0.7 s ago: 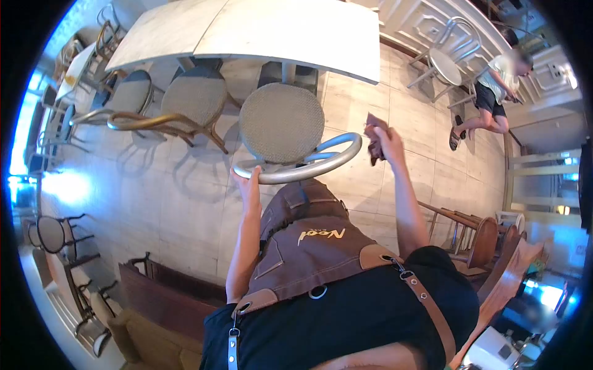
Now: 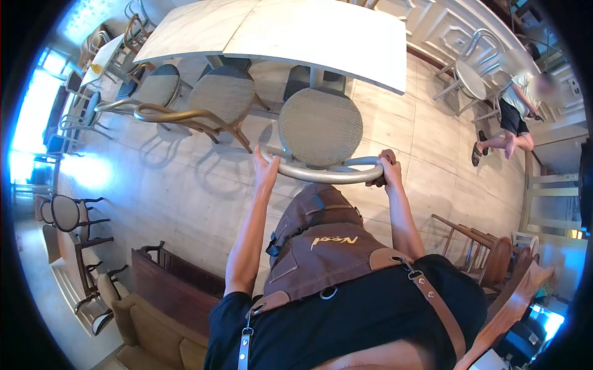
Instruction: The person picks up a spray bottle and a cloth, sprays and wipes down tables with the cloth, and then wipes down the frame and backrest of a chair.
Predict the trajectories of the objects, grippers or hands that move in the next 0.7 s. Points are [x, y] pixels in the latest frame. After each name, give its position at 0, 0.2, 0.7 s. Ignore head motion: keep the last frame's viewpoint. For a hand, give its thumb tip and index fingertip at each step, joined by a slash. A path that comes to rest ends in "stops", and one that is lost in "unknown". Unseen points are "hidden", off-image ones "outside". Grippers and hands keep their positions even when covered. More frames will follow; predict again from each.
silver bentwood chair with round woven seat: [321, 134] [324, 125] [323, 110]
brown cloth: [384, 168] [382, 165] [380, 153]
left hand: [277, 157]/[256, 146] [276, 140]/[258, 129] [274, 120]/[260, 111]
right hand: [379, 158]/[379, 157] [378, 154]/[379, 151] [379, 141]/[383, 141]

